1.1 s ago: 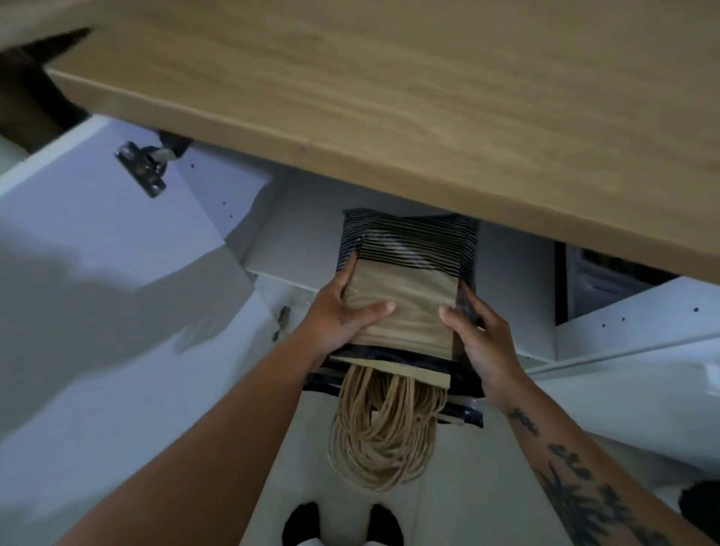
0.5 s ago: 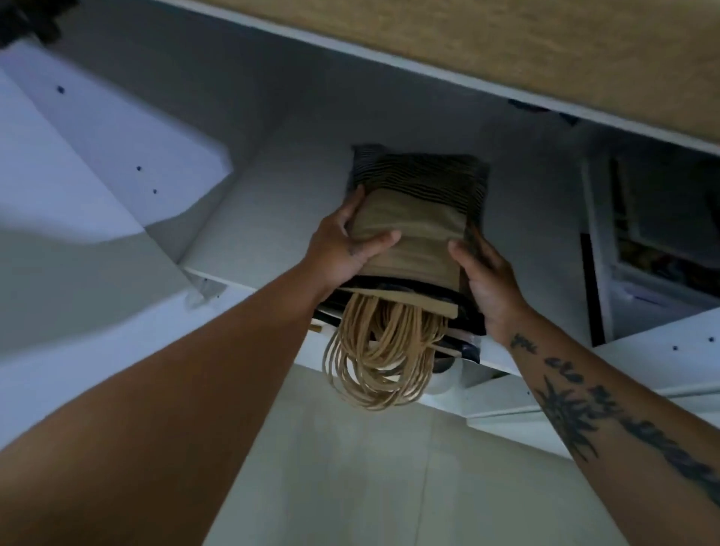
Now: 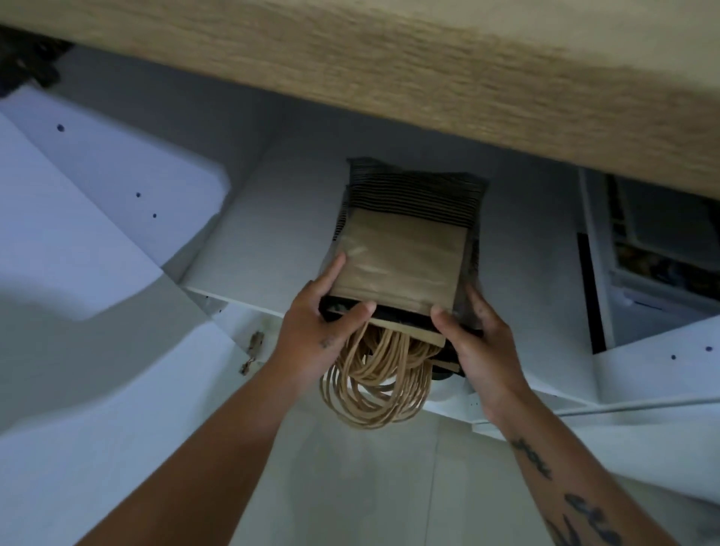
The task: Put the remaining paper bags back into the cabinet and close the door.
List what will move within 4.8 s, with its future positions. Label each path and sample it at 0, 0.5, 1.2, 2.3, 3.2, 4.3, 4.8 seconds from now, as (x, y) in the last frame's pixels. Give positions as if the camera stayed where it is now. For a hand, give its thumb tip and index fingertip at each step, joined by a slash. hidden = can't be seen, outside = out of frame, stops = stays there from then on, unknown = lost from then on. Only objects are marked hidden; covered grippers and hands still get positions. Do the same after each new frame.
bundle of brown paper bags: (399, 279) (407, 232) (405, 221) (389, 257) stops
left hand: (383, 307)/(347, 245) (379, 251)/(355, 204) (363, 227)/(350, 191) unknown
right hand: (427, 306)/(455, 267) (428, 259)/(452, 232) (443, 244)/(472, 225) unknown

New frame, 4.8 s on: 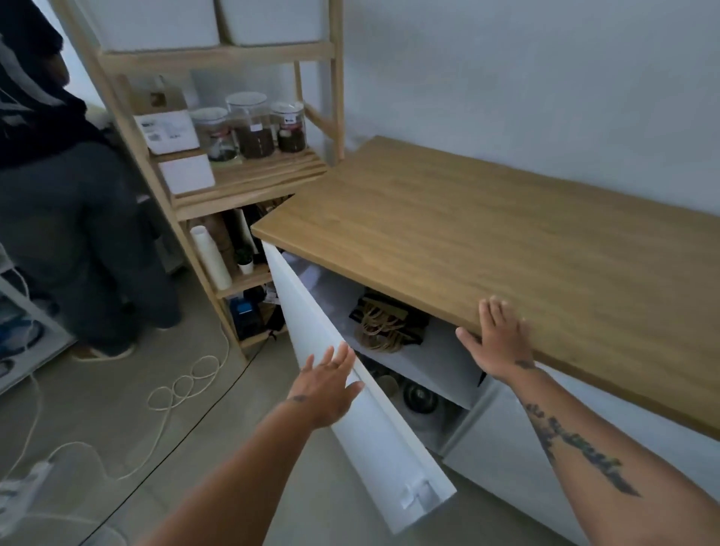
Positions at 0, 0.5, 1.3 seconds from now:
white cabinet door: (354, 400) (379, 367) (359, 315)
left hand: (361, 378)/(354, 343) (399, 342)/(394, 313) (415, 305)/(410, 257)
right hand: (458, 328)/(484, 297) (443, 355)/(485, 298) (470, 345)/(485, 310)

